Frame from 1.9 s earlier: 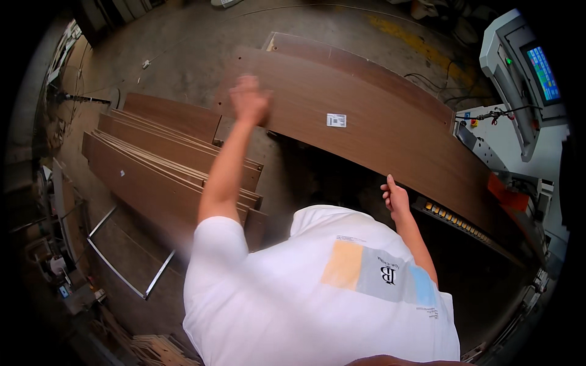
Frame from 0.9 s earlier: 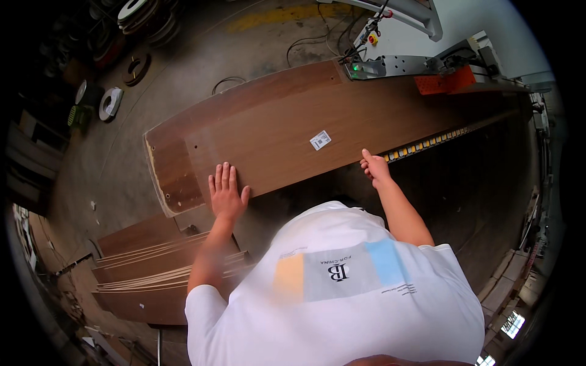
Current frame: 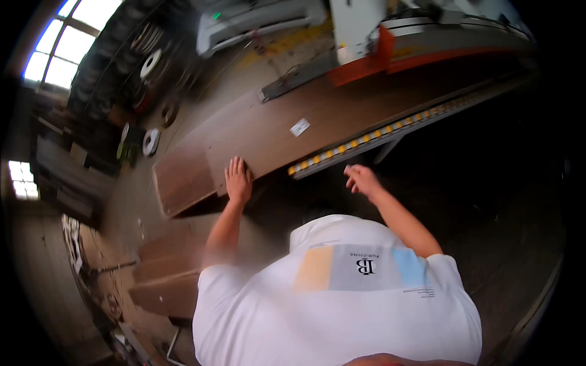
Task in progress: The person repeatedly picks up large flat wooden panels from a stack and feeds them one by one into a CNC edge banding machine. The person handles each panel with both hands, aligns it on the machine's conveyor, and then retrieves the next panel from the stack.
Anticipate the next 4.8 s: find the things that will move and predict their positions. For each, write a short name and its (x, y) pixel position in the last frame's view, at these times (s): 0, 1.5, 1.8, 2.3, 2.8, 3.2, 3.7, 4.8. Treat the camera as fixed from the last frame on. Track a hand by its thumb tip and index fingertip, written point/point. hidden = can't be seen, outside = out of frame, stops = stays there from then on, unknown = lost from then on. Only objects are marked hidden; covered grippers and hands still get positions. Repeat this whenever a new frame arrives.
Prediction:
long brown wooden panel with white label: (334, 112) (485, 81) stops
left hand: (249, 172)/(241, 159) (519, 98)/(518, 97) (512, 53)/(514, 51) (498, 25)/(494, 25) (499, 26)/(493, 25) (499, 29)/(493, 26) (502, 29)/(495, 26) (497, 30)/(493, 24)
right hand: (347, 168)/(346, 177) (527, 154)/(524, 155) (531, 109)/(529, 110) unknown

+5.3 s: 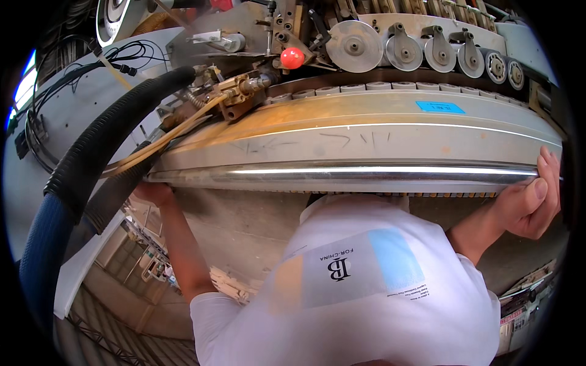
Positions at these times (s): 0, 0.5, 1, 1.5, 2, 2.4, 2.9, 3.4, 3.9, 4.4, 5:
left hand: (139, 168)/(134, 159) (135, 172)/(133, 160) (145, 165)/(147, 167) (243, 207)/(244, 202) (246, 227)/(248, 224) (238, 217)/(241, 214) (247, 217)/(250, 214) (192, 213)/(194, 211) (192, 209)/(194, 209) (173, 202)/(175, 200) (162, 200)/(168, 197)
right hand: (545, 185)/(543, 157) (545, 182)/(545, 155) (551, 162)/(547, 141) (350, 205)/(346, 197) (244, 210)/(245, 203) (203, 202)/(205, 197) (175, 199)/(175, 195) (166, 173)/(171, 172) (159, 173)/(161, 172) (151, 175)/(151, 174) (142, 195)/(144, 195)

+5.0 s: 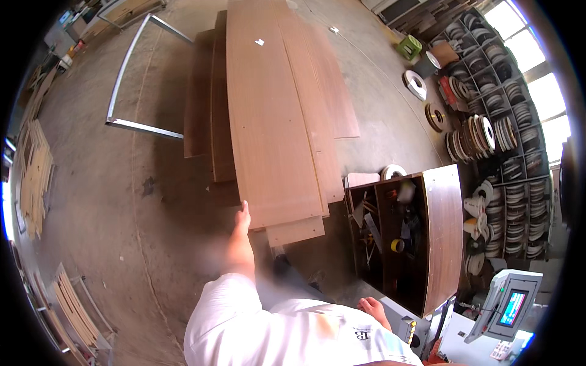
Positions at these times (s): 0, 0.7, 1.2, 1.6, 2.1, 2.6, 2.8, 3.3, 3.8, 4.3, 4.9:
long grooved brown wooden panel: (267, 110) (297, 123) (392, 145) (410, 164) (421, 194) (427, 233) (428, 254) (426, 282) (419, 276) (420, 286) (434, 308)
left hand: (245, 201)/(247, 213) (271, 228)/(270, 235) (392, 232)/(393, 236) (365, 165)/(363, 169) (344, 135)/(343, 144) (378, 171)/(375, 178) (389, 200)/(386, 203) (398, 251)/(388, 253) (396, 213)/(389, 220) (396, 233)/(391, 239) (402, 282)/(396, 283)
right hand: (362, 300)/(359, 304) (366, 267)/(363, 270) (419, 226)/(413, 225) (449, 261)/(444, 260) (444, 283)/(438, 290) (420, 324)/(421, 327) (411, 339)/(410, 341) (390, 348)/(378, 348) (396, 338)/(387, 338) (393, 348)/(384, 348) (387, 363)/(379, 362)

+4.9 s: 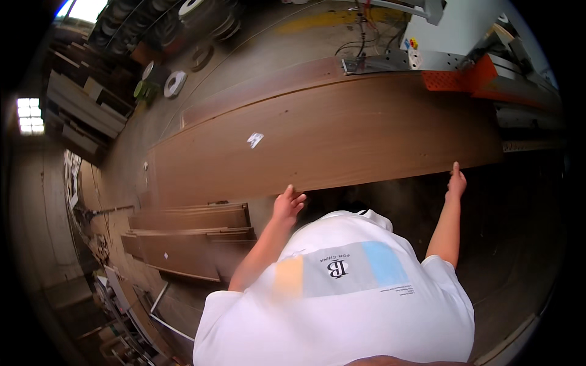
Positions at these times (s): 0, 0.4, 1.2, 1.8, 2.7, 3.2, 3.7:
long grooved brown wooden panel: (334, 131) (296, 136) (288, 144) (307, 140) (388, 128) (420, 124) (426, 135)
left hand: (290, 186)/(297, 188) (308, 197)/(310, 201) (217, 165)/(201, 158) (239, 245)/(233, 240) (253, 221)/(253, 218) (266, 215)/(266, 214) (278, 241)/(278, 239)
right hand: (456, 161)/(451, 172) (439, 157)/(435, 173) (338, 172)/(350, 178) (230, 135)/(235, 110) (292, 185)/(291, 200) (330, 178)/(327, 194) (371, 169)/(366, 176)

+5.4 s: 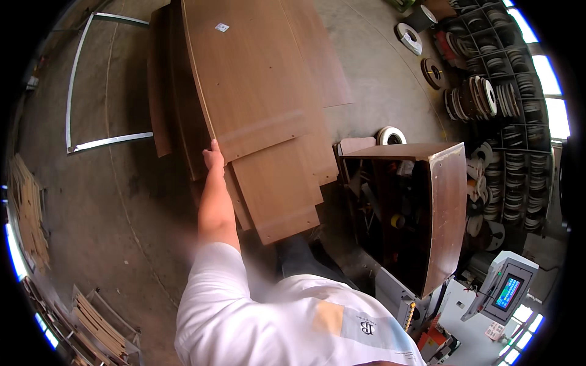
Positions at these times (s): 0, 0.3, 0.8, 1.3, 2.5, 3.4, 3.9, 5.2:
shorter grooved brown wooden panel: (249, 73) (272, 92) (421, 180) (450, 181) (453, 301) (437, 289) (451, 306) (429, 288)
left hand: (215, 140)/(212, 151) (242, 169)/(246, 173) (364, 221)/(370, 224) (313, 142)/(313, 150) (401, 259)/(392, 260) (389, 318)/(383, 316) (405, 209)/(399, 214) (410, 292)/(415, 284)
right hand: (373, 302)/(368, 307) (377, 282)/(371, 282) (400, 204)/(388, 202) (457, 233)/(447, 236) (394, 328)/(383, 331) (387, 320)/(378, 318) (395, 317)/(387, 316) (393, 335)/(384, 333)

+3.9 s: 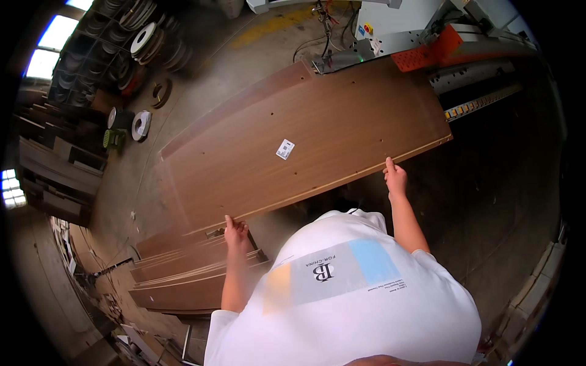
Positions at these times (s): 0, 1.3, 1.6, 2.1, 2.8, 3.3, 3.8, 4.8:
shorter grooved brown wooden panel: (309, 142) (321, 140) (327, 136) (345, 121) (405, 105) (443, 105) (488, 126) hidden
left hand: (226, 218)/(233, 220) (311, 196)/(303, 184) (289, 174)/(271, 155) (270, 118)/(253, 103) (298, 221)/(299, 218) (316, 212)/(309, 198) (312, 202)/(311, 195) (305, 286)/(310, 284)
right hand: (389, 159)/(385, 174) (436, 132)/(433, 144) (397, 143)/(399, 144) (354, 198)/(356, 200) (363, 166)/(362, 176) (397, 152)/(389, 159) (369, 193)/(339, 198) (337, 218)/(341, 219)

